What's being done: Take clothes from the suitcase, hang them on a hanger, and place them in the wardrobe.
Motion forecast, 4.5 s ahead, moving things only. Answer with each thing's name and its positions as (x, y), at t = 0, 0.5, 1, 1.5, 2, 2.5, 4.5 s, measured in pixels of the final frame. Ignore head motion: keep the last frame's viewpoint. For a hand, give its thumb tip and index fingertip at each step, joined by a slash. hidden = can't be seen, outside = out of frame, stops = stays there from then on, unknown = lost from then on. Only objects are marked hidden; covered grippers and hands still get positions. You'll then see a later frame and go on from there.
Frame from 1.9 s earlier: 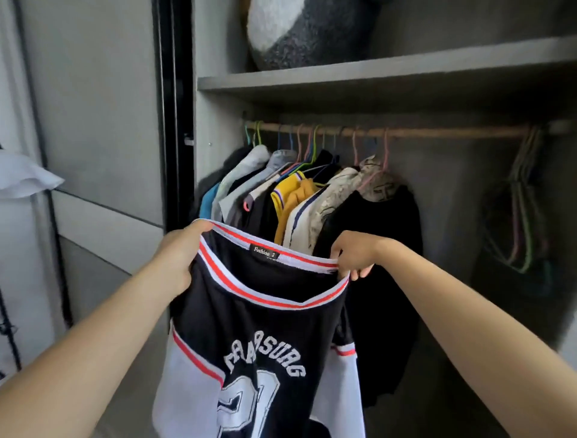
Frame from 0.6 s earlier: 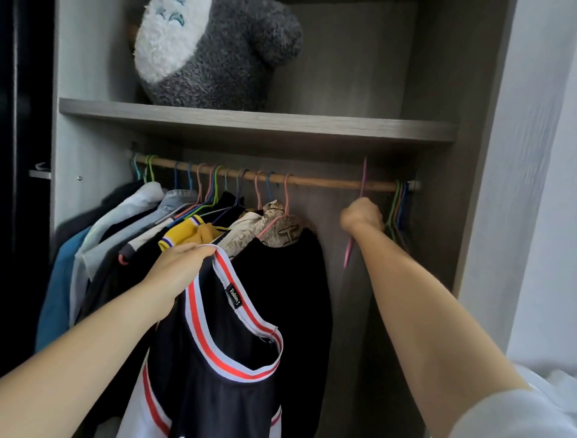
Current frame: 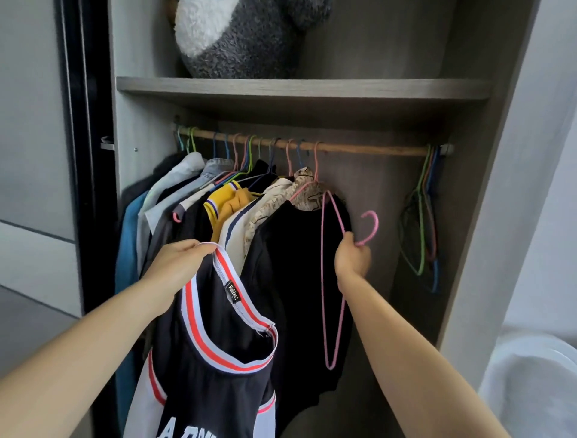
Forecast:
black and white number 23 jersey: (215, 375) outside outside outside outside outside (360, 360)
pink hanger: (335, 271) (237, 240) (60, 314) (8, 377) outside (70, 282) (359, 194)
left hand: (214, 241)/(215, 254) (174, 277)/(173, 280) outside outside outside outside (318, 269)/(318, 253)
right hand: (350, 231)/(344, 245) (276, 234)/(286, 259) (144, 303)/(163, 324) (42, 341)/(85, 348) outside/(20, 322) (73, 269)/(113, 285) (351, 197)/(351, 206)

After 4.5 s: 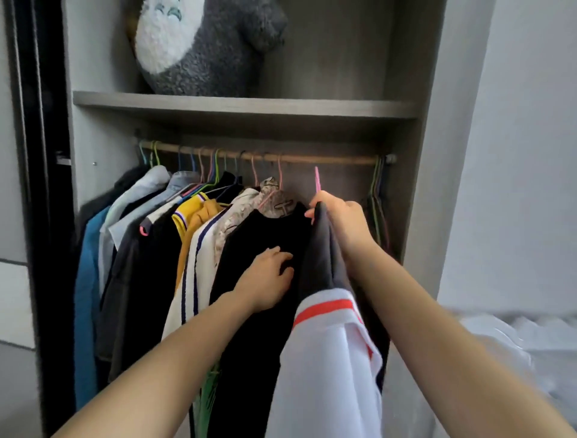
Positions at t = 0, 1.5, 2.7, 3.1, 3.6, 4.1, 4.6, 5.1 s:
black and white number 23 jersey: (326, 339) (221, 416) stops
pink hanger: (319, 199) (297, 194) stops
left hand: (288, 268)/(287, 254) (193, 279)/(196, 266) outside outside outside outside unknown
right hand: (313, 201)/(313, 209) (231, 213)/(237, 203) outside outside outside outside outside outside

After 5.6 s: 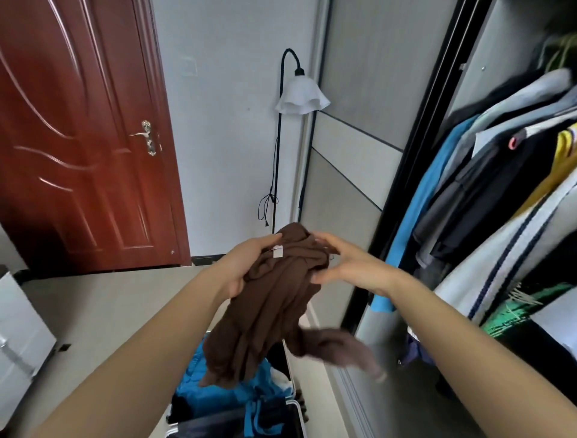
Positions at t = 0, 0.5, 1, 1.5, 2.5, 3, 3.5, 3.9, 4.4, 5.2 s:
brown long-sleeved top: (269, 303) (304, 307) (344, 285) (432, 286) outside (576, 268) (512, 292) (453, 321) (385, 311) (318, 293)
green hanger: hidden hidden hidden hidden outside outside outside outside (491, 186) (355, 220)
left hand: (283, 239)/(281, 261) (297, 238)/(297, 261) (324, 238)/(323, 236) (420, 188)/(422, 189) outside outside (568, 189)/(566, 198) (514, 223)/(501, 227) (413, 193)/(417, 202) (268, 197)/(273, 190)
right hand: (315, 280)/(305, 247) (347, 199)/(339, 208) (387, 225)/(395, 231) (561, 247)/(557, 249) outside outside outside outside (555, 203)/(543, 240) (382, 224)/(399, 257)

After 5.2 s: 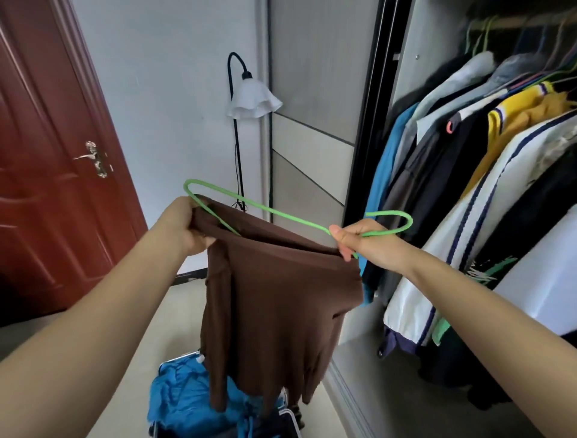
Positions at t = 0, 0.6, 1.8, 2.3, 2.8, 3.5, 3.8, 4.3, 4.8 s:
brown long-sleeved top: (275, 307) (295, 319) (264, 298) (264, 310) (328, 360) outside outside outside outside
green hanger: (302, 226) (308, 231) (263, 208) (271, 227) (334, 277) outside outside outside outside
left hand: (209, 213)/(212, 205) (204, 238)/(207, 240) (202, 227)/(188, 249) (216, 243)/(201, 263) (279, 277)/(285, 278) (511, 340)/(560, 323) outside outside outside
right hand: (329, 226)/(351, 257) (299, 227)/(339, 237) (368, 254)/(366, 248) (348, 240)/(338, 225) (335, 283)/(354, 303) outside outside outside outside

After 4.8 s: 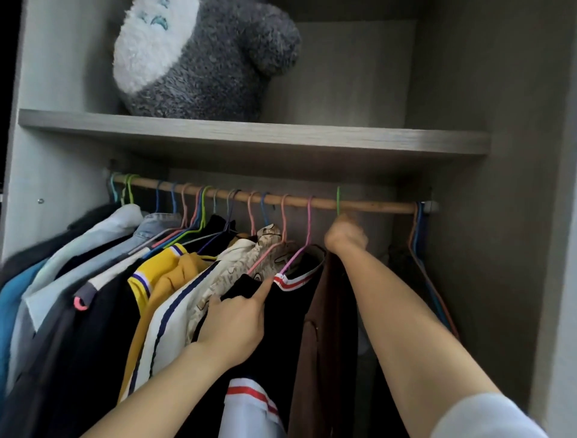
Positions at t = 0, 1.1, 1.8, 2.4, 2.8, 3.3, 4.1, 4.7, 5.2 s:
brown long-sleeved top: (325, 352) (307, 390) stops
green hanger: (338, 221) (314, 248) stops
left hand: (261, 299)/(273, 257) outside unknown
right hand: (336, 234)/(341, 225) (115, 388)/(113, 364) unknown

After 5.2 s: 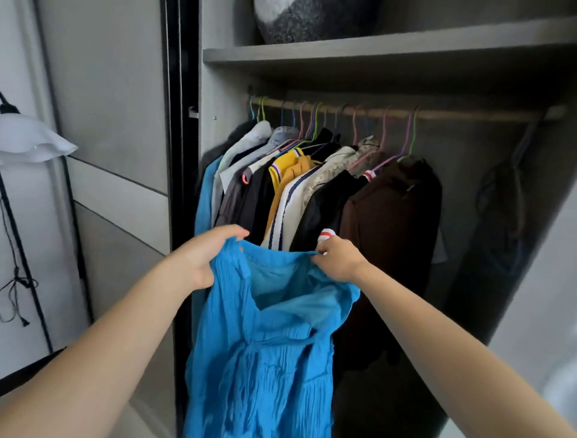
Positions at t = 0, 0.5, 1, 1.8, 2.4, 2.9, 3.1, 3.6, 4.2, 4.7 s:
blue pleated dress: (269, 348) (269, 330) (263, 337) (292, 350) (293, 334) (307, 291) (303, 288) (295, 287) (278, 323) (245, 358)
salmon hanger: (518, 194) (518, 194) (518, 194) (518, 194) (518, 194) (518, 194) (490, 157) (456, 150) (406, 225) (310, 243)
left hand: (251, 237)/(247, 245) (250, 229)/(255, 224) (221, 235)/(232, 231) (298, 285)/(304, 271) (307, 225)/(310, 234) (331, 207)/(340, 208) (319, 204)/(325, 203) (311, 212)/(302, 212) (299, 223)/(299, 230) (250, 217)/(259, 222)
right hand: (310, 256)/(318, 265) (368, 264)/(366, 268) (359, 249)/(352, 249) (313, 244)/(302, 226) (345, 251)/(349, 244) (498, 186)/(497, 189) (502, 190)/(497, 190) (460, 161)/(461, 167) (436, 209)/(418, 222) (345, 246)/(346, 271)

